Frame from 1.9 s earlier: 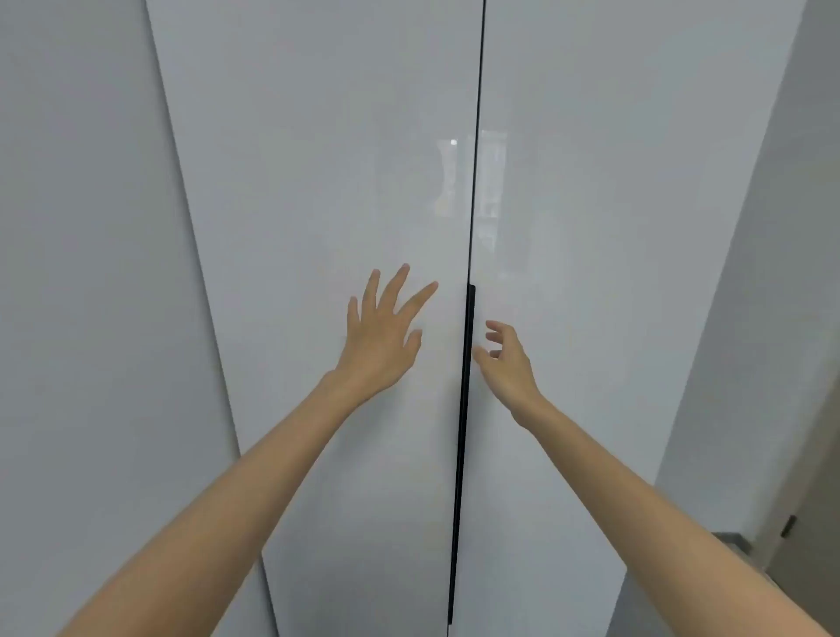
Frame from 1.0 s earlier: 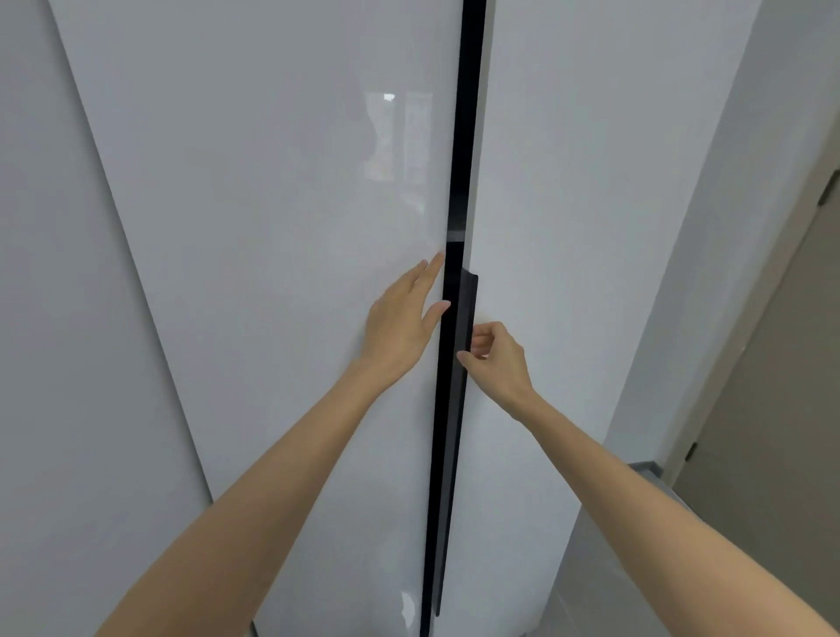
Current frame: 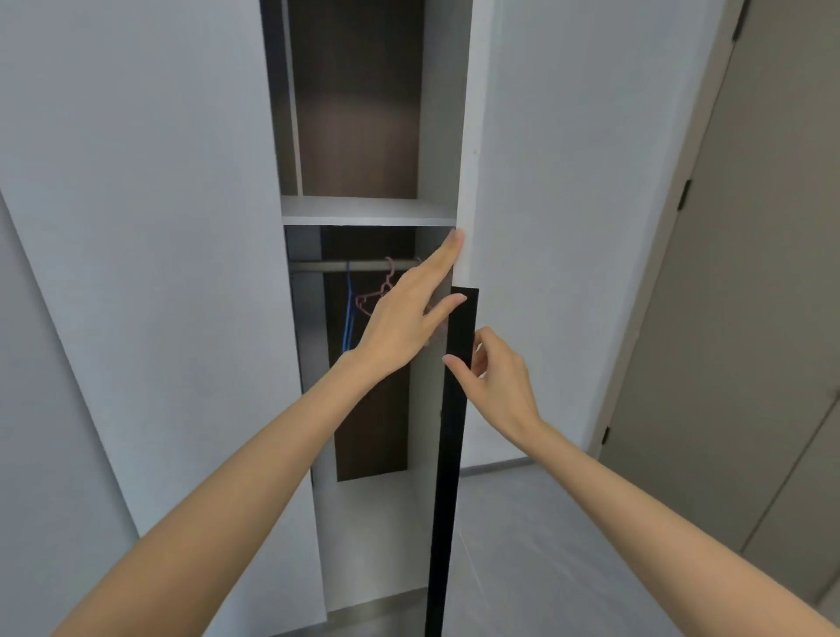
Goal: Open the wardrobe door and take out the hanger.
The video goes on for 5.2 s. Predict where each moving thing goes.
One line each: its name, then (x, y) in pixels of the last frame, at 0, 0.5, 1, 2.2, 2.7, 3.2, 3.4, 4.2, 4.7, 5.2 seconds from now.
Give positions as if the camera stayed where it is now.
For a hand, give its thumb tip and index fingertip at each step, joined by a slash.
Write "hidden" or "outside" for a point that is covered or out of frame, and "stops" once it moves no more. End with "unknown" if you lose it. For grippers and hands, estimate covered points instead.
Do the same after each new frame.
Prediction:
white wardrobe door with black handle: (463, 309) (510, 336) (493, 349) stops
plain white wardrobe door: (177, 315) (177, 315) (177, 315) (198, 323) (192, 336) (140, 365) (121, 376) outside outside outside
left hand: (462, 296)/(456, 228) (557, 306)/(585, 256) (500, 314)/(516, 276) (228, 303)/(220, 264) (227, 299)/(218, 269) (173, 284)/(145, 252) (98, 293)/(94, 268) outside outside outside
right hand: (446, 355)/(468, 356) (567, 354)/(582, 339) (566, 352)/(572, 339) (275, 297)/(284, 284) (268, 310)/(276, 302) (195, 376)/(198, 352) (155, 417)/(146, 375) outside outside (92, 403)/(62, 397)

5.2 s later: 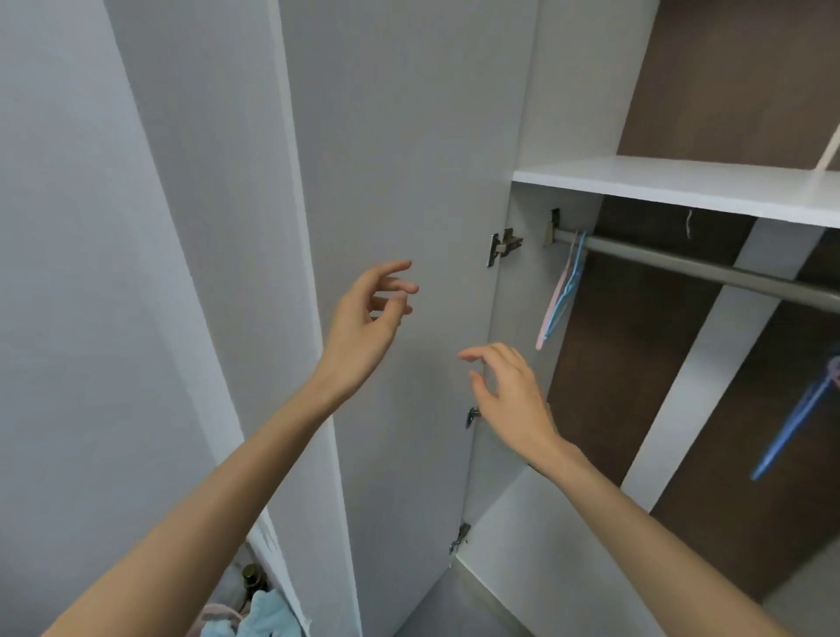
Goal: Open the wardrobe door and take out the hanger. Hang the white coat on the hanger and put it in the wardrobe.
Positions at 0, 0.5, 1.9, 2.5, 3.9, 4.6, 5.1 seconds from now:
dark blue wire hanger: (797, 420) (797, 420) outside (666, 491) outside outside outside
left hand: (396, 293)/(413, 262) (691, 351)/(709, 326) (768, 356)/(780, 340) (659, 468)/(663, 403) outside outside outside
right hand: (476, 373)/(460, 355) (769, 436)/(779, 407) outside (724, 519)/(719, 500) outside outside outside

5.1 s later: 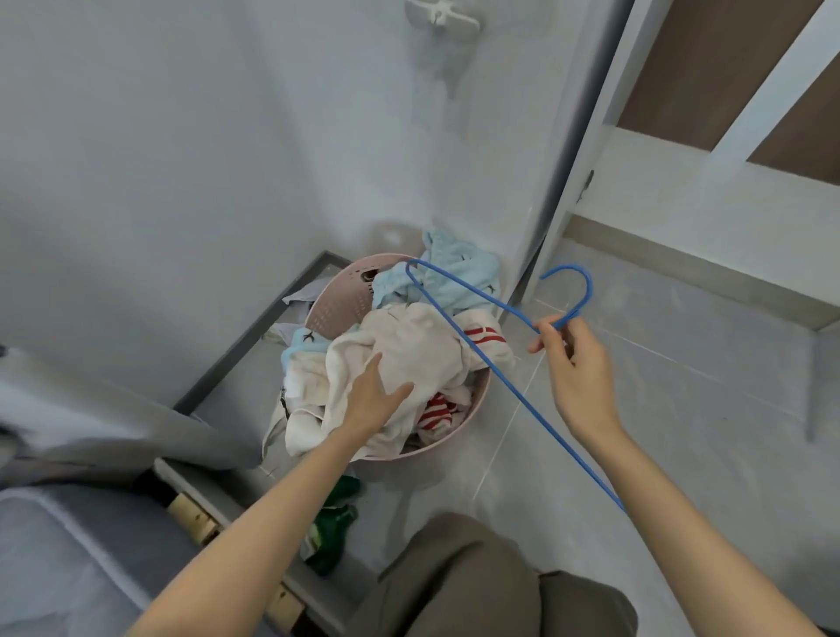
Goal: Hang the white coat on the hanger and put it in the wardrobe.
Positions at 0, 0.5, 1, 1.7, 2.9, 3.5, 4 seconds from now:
dark blue wire hanger: (512, 361) (515, 371) (595, 362) hidden hidden hidden hidden
white hooded coat with red sleeve stripes: (394, 374) (394, 372) (411, 386) hidden hidden hidden hidden
left hand: (417, 383)/(379, 353) (405, 373)/(381, 349) (479, 272)/(471, 249) unknown
right hand: (543, 323)/(533, 336) (539, 330)/(524, 332) (551, 327)/(603, 326) unknown

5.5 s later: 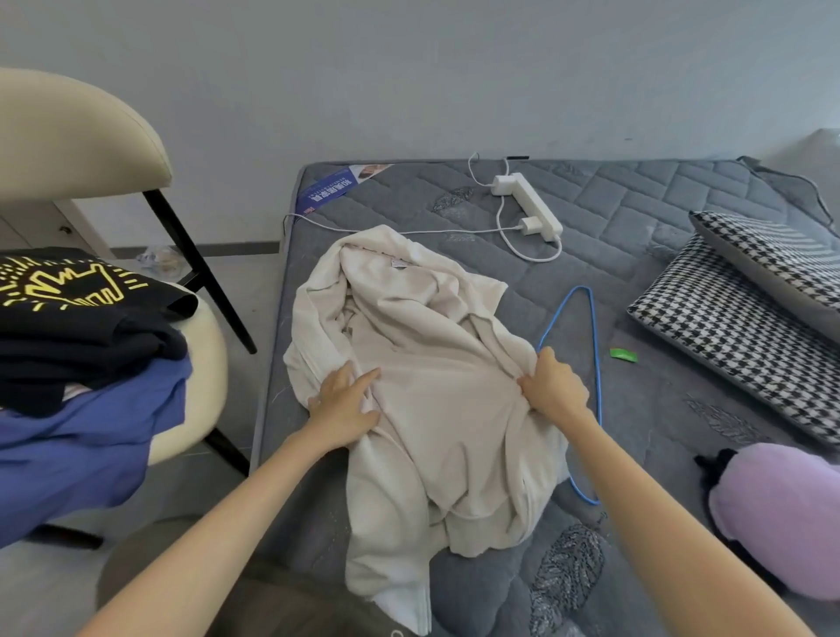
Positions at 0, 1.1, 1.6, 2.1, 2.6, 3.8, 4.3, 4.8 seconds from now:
white hooded coat with red sleeve stripes: (427, 401) (402, 415) (418, 402) (416, 411) (407, 397) (395, 413) (395, 410) (395, 405)
left hand: (379, 409)/(377, 365) (278, 405)/(292, 396) (284, 452)/(293, 442) (332, 365)/(342, 377) (204, 277)/(215, 288) (418, 475)/(410, 408) (419, 444)/(407, 420) (386, 382)/(393, 381)
right hand: (526, 376)/(542, 368) (443, 362)/(457, 338) (383, 435)/(374, 423) (366, 414)/(373, 398) (383, 407)/(388, 408) (437, 389)/(424, 402) (476, 432)/(451, 416) (490, 389)/(491, 409)

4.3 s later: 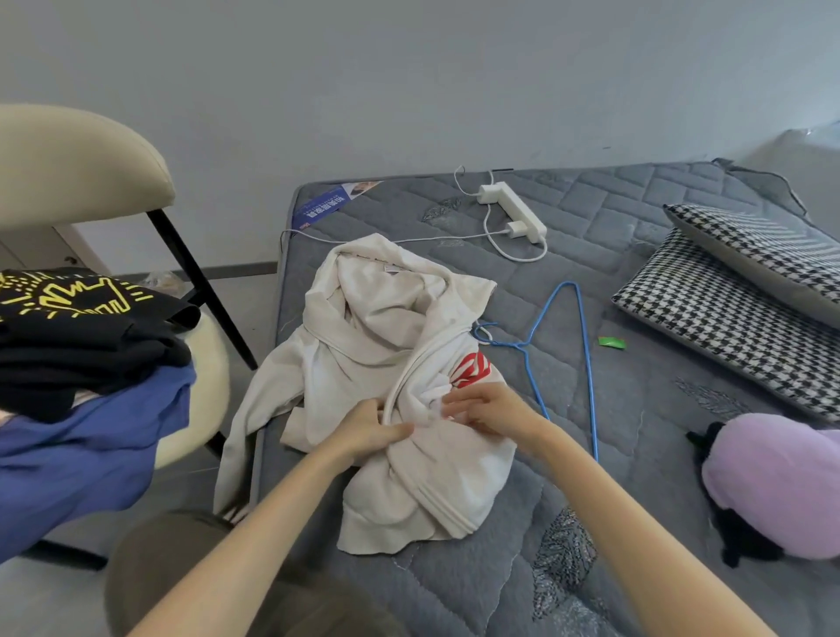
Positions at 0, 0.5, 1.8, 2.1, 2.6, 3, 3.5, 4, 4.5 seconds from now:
dark blue wire hanger: (556, 357) (556, 357) (556, 357) (556, 357) (556, 357) (563, 350) (594, 298) (582, 210) (423, 242)
white hooded coat with red sleeve stripes: (391, 397) (390, 390) (410, 400) (413, 399) (412, 405) (413, 393) (423, 393) (415, 387) (415, 387)
left hand: (416, 428)/(403, 409) (381, 368)/(388, 366) (434, 401)/(425, 366) (453, 405)/(445, 365) (465, 415)/(455, 391) (455, 379)/(452, 349) (450, 388)/(448, 362) (421, 329)/(422, 306) (328, 271)/(309, 207)
right hand: (470, 415)/(445, 402) (482, 376)/(484, 394) (545, 397)/(557, 399) (620, 422)/(633, 405) (548, 365)/(552, 361) (525, 342)/(537, 339) (547, 295)/(542, 287) (521, 193)/(505, 196) (393, 242)/(390, 266)

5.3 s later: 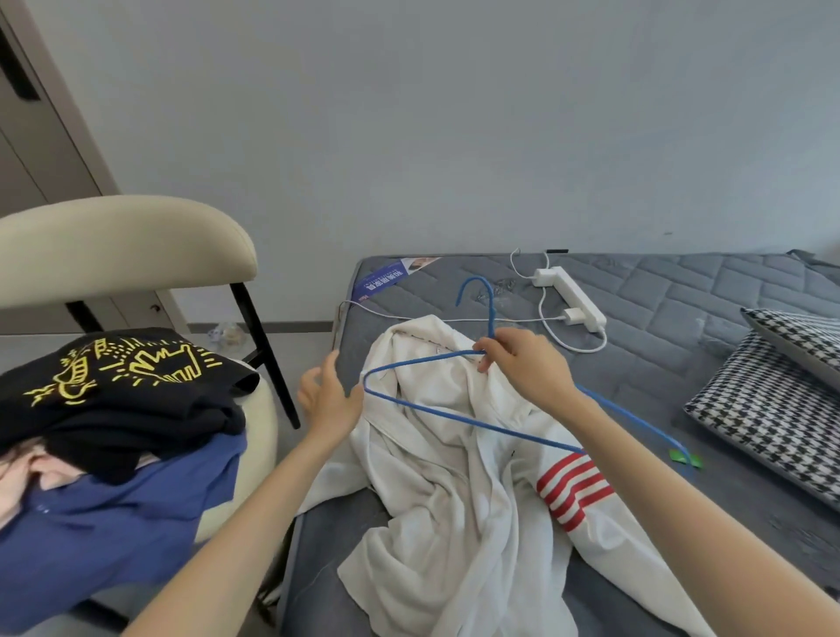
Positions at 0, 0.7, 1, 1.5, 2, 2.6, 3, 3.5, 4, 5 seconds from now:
dark blue wire hanger: (512, 394) (516, 380) (470, 397) (434, 406) (451, 418) (448, 390) (442, 374) stops
white hooded coat with red sleeve stripes: (453, 486) (454, 486) (451, 471) (440, 480) (447, 485) (459, 481) (457, 477) (448, 493) (458, 497) (434, 498)
left hand: (358, 383)/(336, 351) (386, 406)/(383, 414) (399, 360)/(398, 342) (404, 427)/(401, 397) (434, 471)/(438, 428) (436, 414)/(440, 419) (456, 428)/(462, 423) (414, 453)/(420, 421) (399, 574)/(396, 549) (263, 553)/(257, 516)
right hand: (488, 339)/(479, 359) (485, 331)/(484, 355) (450, 338)/(446, 361) (439, 366)/(433, 364) (521, 415)/(521, 427) (574, 363)/(564, 376) (492, 353)/(489, 365) (463, 429)/(452, 419) (427, 539)/(420, 526) (410, 557)/(400, 548)

